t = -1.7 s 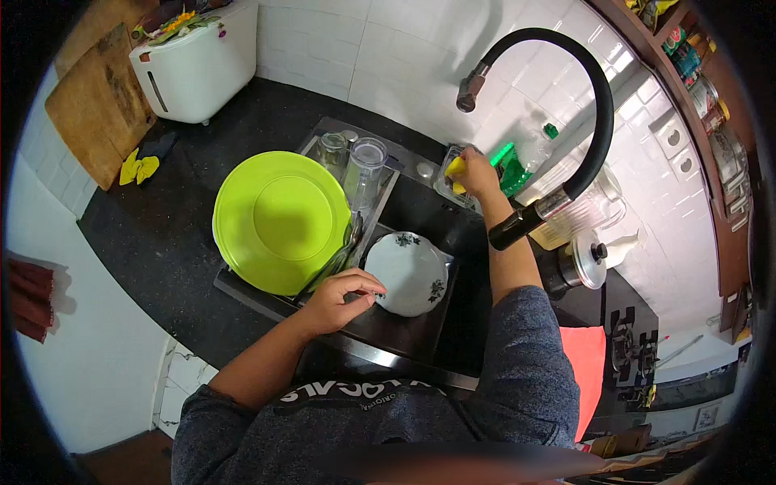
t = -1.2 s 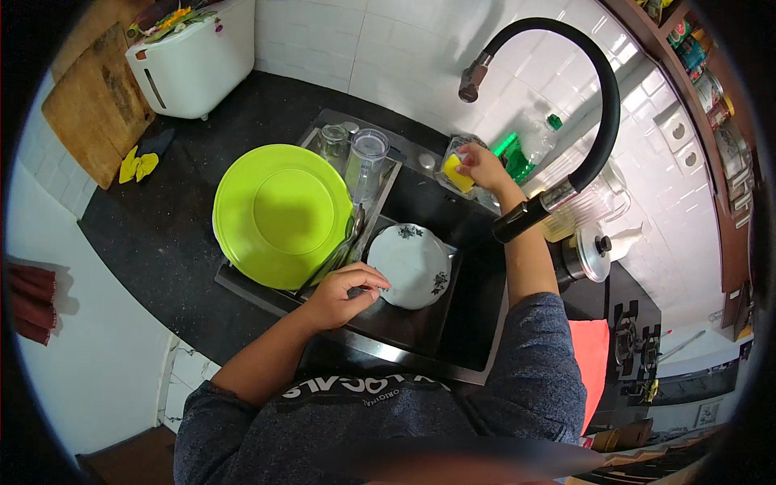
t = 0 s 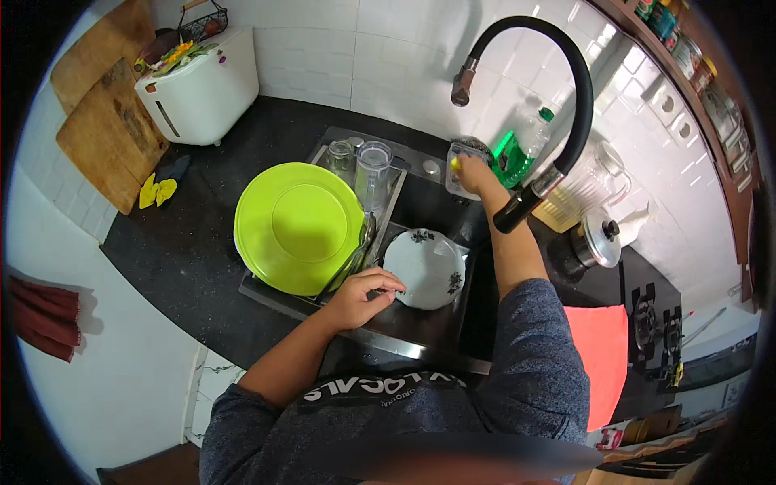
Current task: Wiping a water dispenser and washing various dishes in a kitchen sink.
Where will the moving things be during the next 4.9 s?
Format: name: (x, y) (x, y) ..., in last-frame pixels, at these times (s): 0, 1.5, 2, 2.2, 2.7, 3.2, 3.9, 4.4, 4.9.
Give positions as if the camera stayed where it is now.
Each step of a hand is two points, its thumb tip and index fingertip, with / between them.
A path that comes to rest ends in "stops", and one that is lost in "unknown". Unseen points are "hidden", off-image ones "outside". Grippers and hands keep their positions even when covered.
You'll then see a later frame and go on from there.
white bowl with black floral pattern: (424, 269) (429, 267) (429, 284) (428, 295) (445, 295) (434, 279) (436, 284) (440, 283) (446, 290)
yellow sponge with green scouring pad: (456, 165) hidden hidden hidden (418, 245) (397, 268) (417, 237) (402, 250) (434, 228)
left hand: (393, 294)/(401, 289) (386, 280)/(395, 271) (400, 261)/(392, 241) (406, 244)/(411, 248) (411, 288)/(424, 267) (403, 291)/(409, 252) (405, 294)/(408, 255) (404, 299)/(409, 254) (410, 303)/(418, 261)
right hand: (454, 170)/(460, 158) (416, 302)/(418, 301) (435, 285)/(439, 277) (438, 282)/(441, 275) (416, 261)/(424, 230) (411, 277)/(413, 256) (414, 251)/(426, 228) (407, 255)/(411, 230) (425, 235)/(431, 231)

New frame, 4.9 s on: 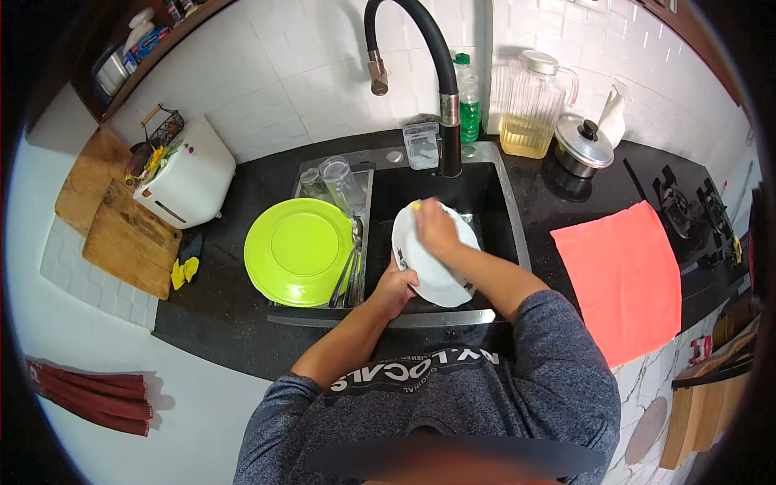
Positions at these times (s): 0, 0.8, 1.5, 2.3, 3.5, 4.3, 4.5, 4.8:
white bowl with black floral pattern: (434, 255) (426, 251) (431, 251) (416, 242) (432, 245) (418, 233) (420, 228) (423, 241)
yellow sponge with green scouring pad: (417, 207) (396, 133) (402, 142) (390, 245) (392, 226) (403, 235) stops
left hand: (415, 281)/(414, 243) (415, 274)/(404, 242) (420, 275)/(408, 240) (411, 271)/(398, 234) (412, 275)/(403, 233) (405, 269)/(392, 230) (398, 256)/(398, 227) (383, 236)/(406, 230)
right hand: (412, 217)/(417, 212) (421, 138)/(424, 125) (428, 149)/(423, 128) (418, 252)/(408, 227) (409, 229)/(396, 204) (434, 202)/(437, 183) (449, 205)/(444, 194) (438, 202)/(443, 187)

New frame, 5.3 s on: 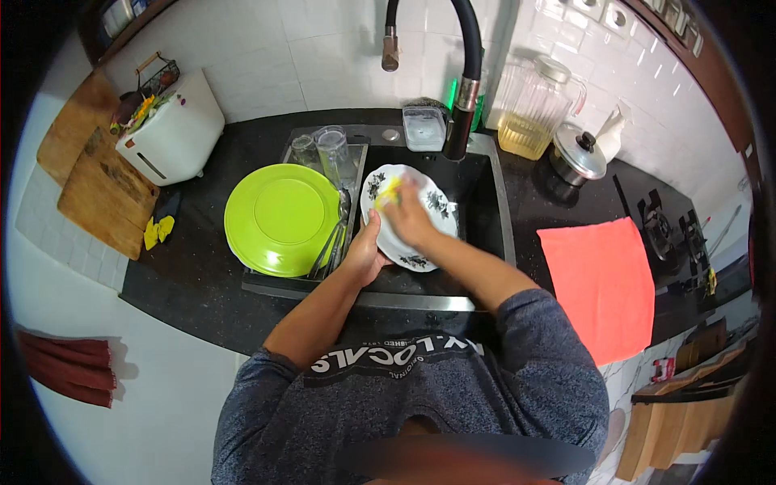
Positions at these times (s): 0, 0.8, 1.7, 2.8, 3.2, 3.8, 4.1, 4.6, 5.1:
white bowl with black floral pattern: (409, 218) (411, 217) (409, 211) (419, 221) (431, 216) (417, 209) (412, 211) (420, 228) (416, 226)
yellow sponge with green scouring pad: (389, 194) (366, 201) (340, 224) (415, 255) (422, 236) (434, 205) (440, 190) (456, 178) (442, 182)
left hand: (369, 210)/(391, 208) (371, 209)/(385, 202) (365, 211)/(384, 204) (379, 212)/(397, 206) (383, 208)/(392, 201) (376, 201)/(387, 194) (381, 202)/(386, 195) (403, 215)/(411, 210) (396, 209)/(404, 205)
right hand: (389, 213)/(396, 190) (401, 226)/(397, 197) (390, 236)/(380, 205) (412, 246)/(416, 214) (427, 225)/(428, 204) (464, 200)/(457, 207) (410, 198)/(423, 188) (432, 194)/(437, 186) (426, 199)/(431, 188)

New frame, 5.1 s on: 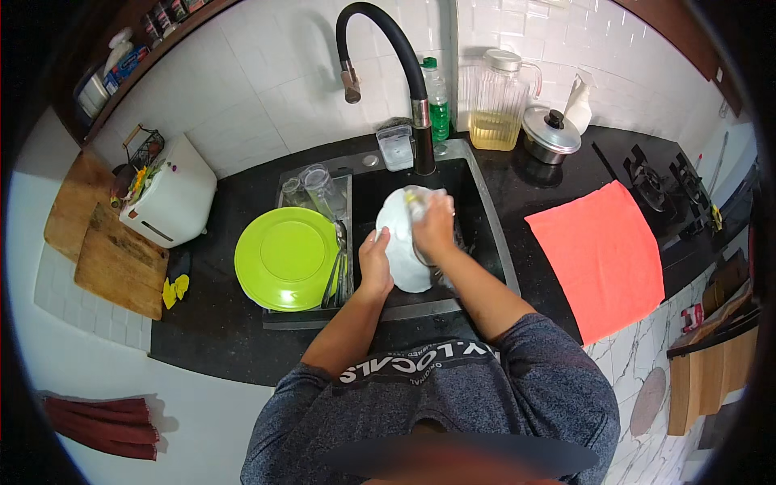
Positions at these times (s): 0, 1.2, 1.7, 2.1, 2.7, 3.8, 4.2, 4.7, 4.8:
yellow sponge with green scouring pad: (413, 200) (414, 196) (440, 185) (429, 198) (416, 194) (443, 193) (443, 193) (407, 199) (410, 195)
left hand: (389, 228)/(396, 223) (401, 234)/(405, 227) (392, 232)/(398, 224) (420, 255)/(415, 247) (402, 237)/(402, 230) (411, 247)/(407, 237) (403, 241)/(401, 233) (384, 229)/(384, 221) (391, 230)/(391, 222)
right hand: (416, 212)/(418, 202) (423, 206)/(423, 195) (444, 186)/(441, 188) (418, 200)/(426, 196) (422, 208)/(426, 201) (436, 188)/(440, 198) (425, 206)/(432, 201) (418, 204)/(425, 198) (427, 199)/(431, 200)

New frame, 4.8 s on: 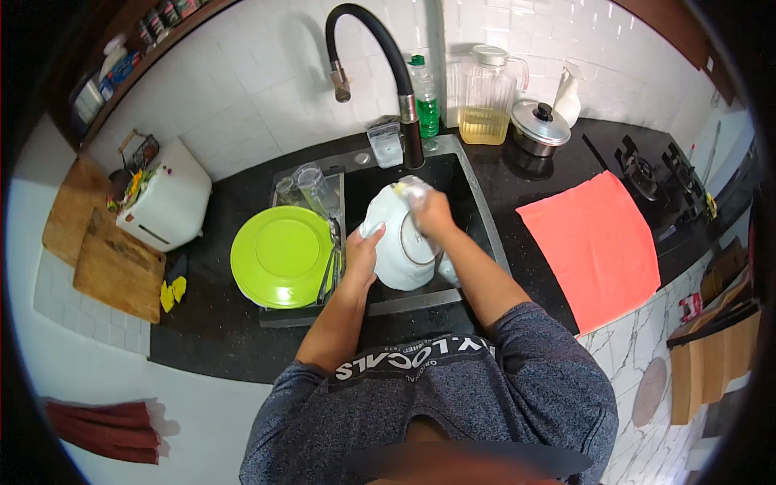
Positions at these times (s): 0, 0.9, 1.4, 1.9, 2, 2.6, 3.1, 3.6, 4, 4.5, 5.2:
white bowl with black floral pattern: (403, 238) (413, 235) (414, 236) (411, 234) (412, 234) (412, 234) (409, 234) (412, 240) (405, 252) (389, 252) (401, 240)
yellow sponge with green scouring pad: (403, 189) (414, 153) (392, 150) (392, 150) (392, 150) (392, 150) (392, 150) (392, 150) (392, 150) (362, 219) (381, 152)
left hand: (385, 224)/(385, 217) (386, 225)/(390, 219) (393, 227)/(397, 223) (391, 227)/(395, 222) (391, 227)/(395, 222) (395, 228)/(401, 223) (401, 227)/(404, 221) (395, 236)/(396, 229) (393, 247)/(393, 241) (377, 247)/(378, 241) (389, 238)/(392, 232)
right hand: (420, 194)/(424, 194) (419, 157)/(435, 149) (376, 108)/(376, 99) (345, 77)/(339, 70) (346, 79)/(340, 71) (359, 85)/(354, 74) (400, 201)/(402, 193) (414, 175)/(417, 174) (406, 207)/(393, 202) (379, 240)/(373, 235) (408, 157)/(402, 151)

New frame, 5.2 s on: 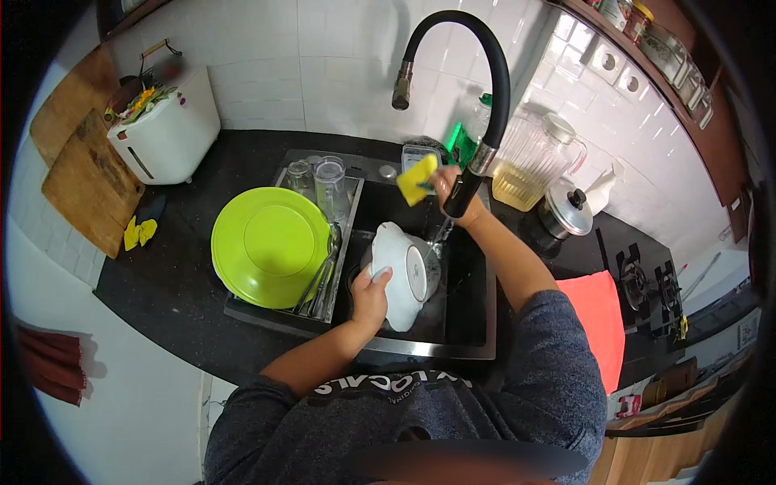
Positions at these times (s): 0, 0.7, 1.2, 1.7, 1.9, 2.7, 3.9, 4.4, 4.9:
white bowl with black floral pattern: (400, 275) (411, 275) (402, 281) (404, 255) (401, 258) (426, 253) (429, 276) (423, 258) (432, 255)
yellow sponge with green scouring pad: (417, 179) (426, 164) stops
left hand: (390, 269)/(393, 262) (407, 264)/(410, 253) (406, 261)/(409, 254) (390, 245)/(395, 235) (374, 239)/(385, 234) (415, 251)/(402, 234) (417, 242)/(418, 222) (391, 243)/(412, 246) (385, 257)/(392, 231)
right hand: (437, 191)/(433, 183) (410, 230)/(413, 223) (406, 228)/(409, 220) (441, 218)/(435, 228) (438, 226)/(440, 238) (441, 227)/(440, 228) (432, 240)/(432, 240) (456, 277)/(447, 263) (478, 225)/(489, 213)

